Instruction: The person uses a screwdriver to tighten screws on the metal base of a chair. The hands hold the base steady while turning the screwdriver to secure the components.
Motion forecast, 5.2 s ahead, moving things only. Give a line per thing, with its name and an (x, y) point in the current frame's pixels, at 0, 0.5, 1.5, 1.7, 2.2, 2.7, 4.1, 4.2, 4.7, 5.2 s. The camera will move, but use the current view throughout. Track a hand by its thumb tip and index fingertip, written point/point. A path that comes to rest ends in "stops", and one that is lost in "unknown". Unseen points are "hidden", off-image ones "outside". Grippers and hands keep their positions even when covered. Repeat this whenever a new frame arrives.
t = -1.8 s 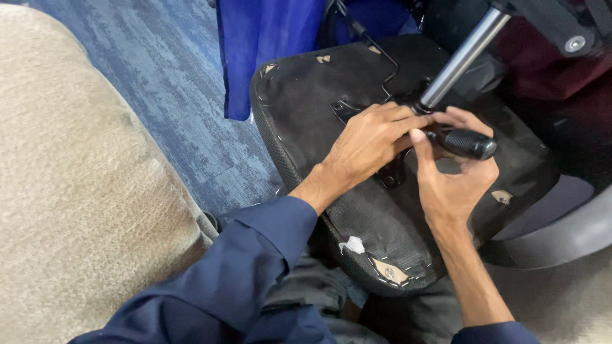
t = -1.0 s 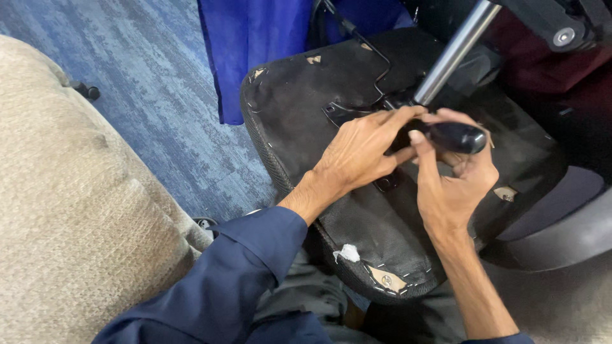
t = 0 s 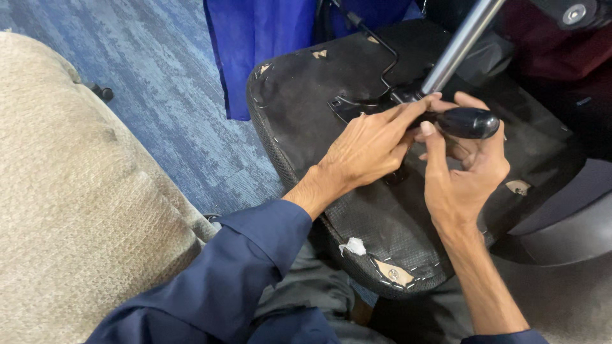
black-handled screwdriver: (449, 121) (458, 122) (459, 118) (451, 136) (450, 140) (459, 142) (460, 124) (457, 133) (463, 136) (463, 132)
left hand: (412, 136)/(429, 94) (407, 139)/(427, 97) (414, 133)/(431, 95) (419, 140)/(430, 97) (423, 139)/(436, 101) (427, 143)/(436, 95) (423, 140)/(430, 94) stops
right hand: (424, 127)/(457, 102) (431, 128)/(469, 102) (439, 130)/(473, 100) (418, 131)/(451, 113) (420, 131)/(454, 110) (429, 130)/(473, 106) (436, 129)/(472, 107) (431, 126)/(465, 111) (433, 123)/(473, 108) (436, 127)/(470, 112)

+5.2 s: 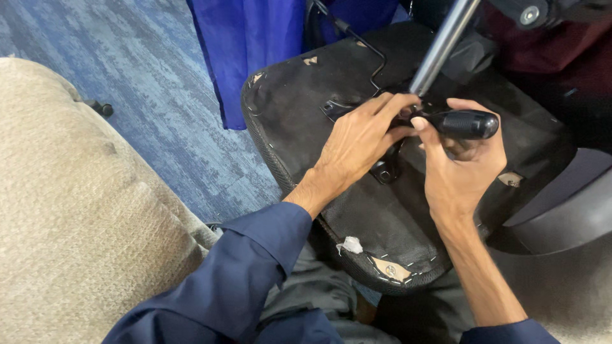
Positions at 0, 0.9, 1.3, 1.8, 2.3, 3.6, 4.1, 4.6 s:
left hand: (413, 131)/(416, 96) (404, 116)/(392, 108) (404, 114)/(417, 126) (413, 108)/(422, 119) (414, 105)/(423, 120) (420, 106)/(427, 126) (417, 113)/(430, 121) (412, 114)/(426, 122)
right hand: (421, 119)/(453, 103) (428, 113)/(458, 111) (429, 113)/(450, 106) (422, 117)/(443, 111) (425, 114)/(452, 98) (429, 118)/(463, 98) (432, 117)/(464, 99) (429, 115)/(457, 100)

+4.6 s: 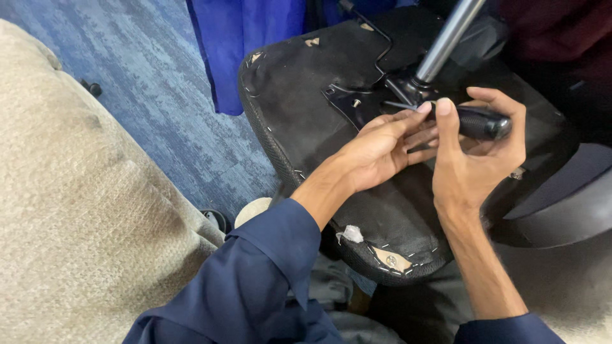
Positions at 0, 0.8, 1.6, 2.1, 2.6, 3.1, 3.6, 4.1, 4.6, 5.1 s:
black-handled screwdriver: (459, 118) (464, 114) (459, 110) (455, 108) (463, 112) (465, 107) (467, 111) (471, 118) (473, 103) (480, 102)
left hand: (424, 104)/(437, 113) (421, 111)/(435, 111) (428, 103)/(435, 114) (426, 100)/(435, 116) (424, 117)/(435, 114) (425, 103)/(437, 113) (430, 115)/(444, 116) (430, 135)/(436, 97) (432, 120)/(448, 79) (436, 110)/(443, 82)
right hand: (446, 104)/(477, 90) (454, 102)/(480, 103) (450, 117)/(483, 97) (445, 119)/(486, 93) (445, 108)/(472, 99) (447, 109)/(483, 93) (449, 105)/(480, 102) (455, 100)/(489, 116) (461, 106)/(509, 81) (460, 104)/(509, 79)

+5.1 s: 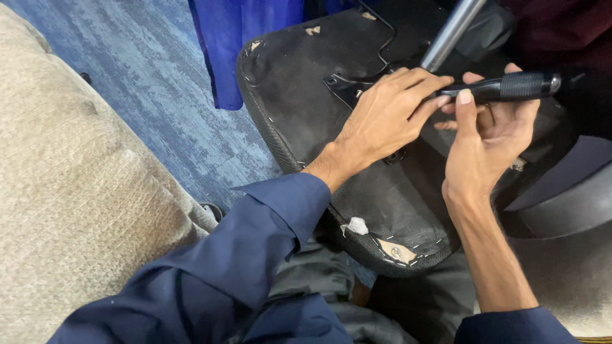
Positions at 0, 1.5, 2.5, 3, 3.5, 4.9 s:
black-handled screwdriver: (483, 92) (497, 95) (510, 98) (508, 96) (466, 86) (450, 87)
left hand: (438, 101)/(446, 72) (428, 105)/(395, 65) (358, 91)/(365, 77) (362, 93)/(366, 80) (353, 51)/(353, 47) (355, 74)/(355, 66)
right hand: (463, 94)/(511, 68) (494, 95)/(540, 80) (505, 99)/(550, 86) (499, 100)/(551, 83) (456, 90)/(500, 69) (430, 91)/(467, 72)

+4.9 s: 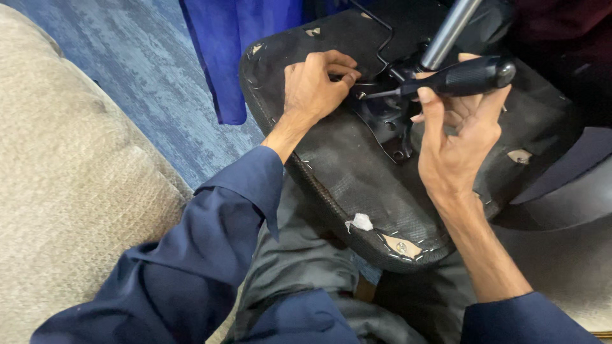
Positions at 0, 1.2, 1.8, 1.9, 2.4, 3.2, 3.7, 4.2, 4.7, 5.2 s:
black-handled screwdriver: (446, 83) (457, 86) (460, 87) (457, 85) (450, 81) (451, 81) (454, 79) (458, 58) (458, 52) (463, 54)
left hand: (351, 74)/(351, 66) (353, 92)/(360, 87) (355, 92)/(358, 87) (356, 93)/(359, 86) (402, 93)/(400, 76) (411, 95)/(419, 62) (416, 92)/(418, 61) (422, 81)/(417, 52) (422, 85)/(418, 49) (422, 76)/(423, 55)
right hand: (426, 88)/(462, 67) (463, 79)/(485, 77) (462, 81)/(492, 68) (455, 82)/(487, 68) (427, 83)/(461, 69) (424, 84)/(451, 66) (429, 77)/(450, 65) (433, 62)/(461, 49) (436, 61)/(463, 46) (447, 62)/(478, 33)

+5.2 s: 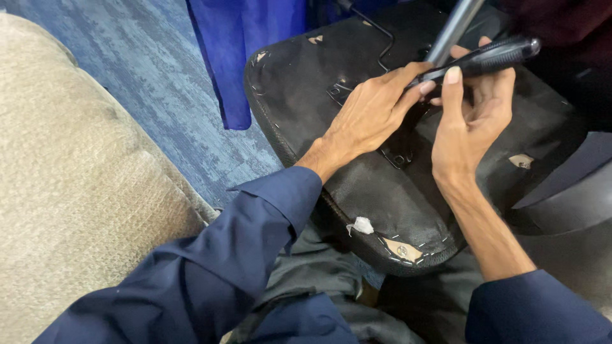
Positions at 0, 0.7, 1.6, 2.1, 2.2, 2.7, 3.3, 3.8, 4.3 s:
left hand: (426, 87)/(427, 66) (428, 85)/(430, 62) (428, 88)/(431, 67) (428, 90)/(430, 65) (428, 89)/(428, 62) (426, 84)/(427, 64) (427, 87)/(420, 55) (428, 92)/(425, 59) (424, 88)/(427, 61)
right hand: (451, 74)/(482, 46) (446, 78)/(477, 55) (443, 78)/(478, 55) (446, 79)/(479, 51) (444, 81)/(480, 54) (446, 81)/(484, 54) (443, 77)/(473, 60) (441, 75)/(475, 60) (448, 80)/(475, 54)

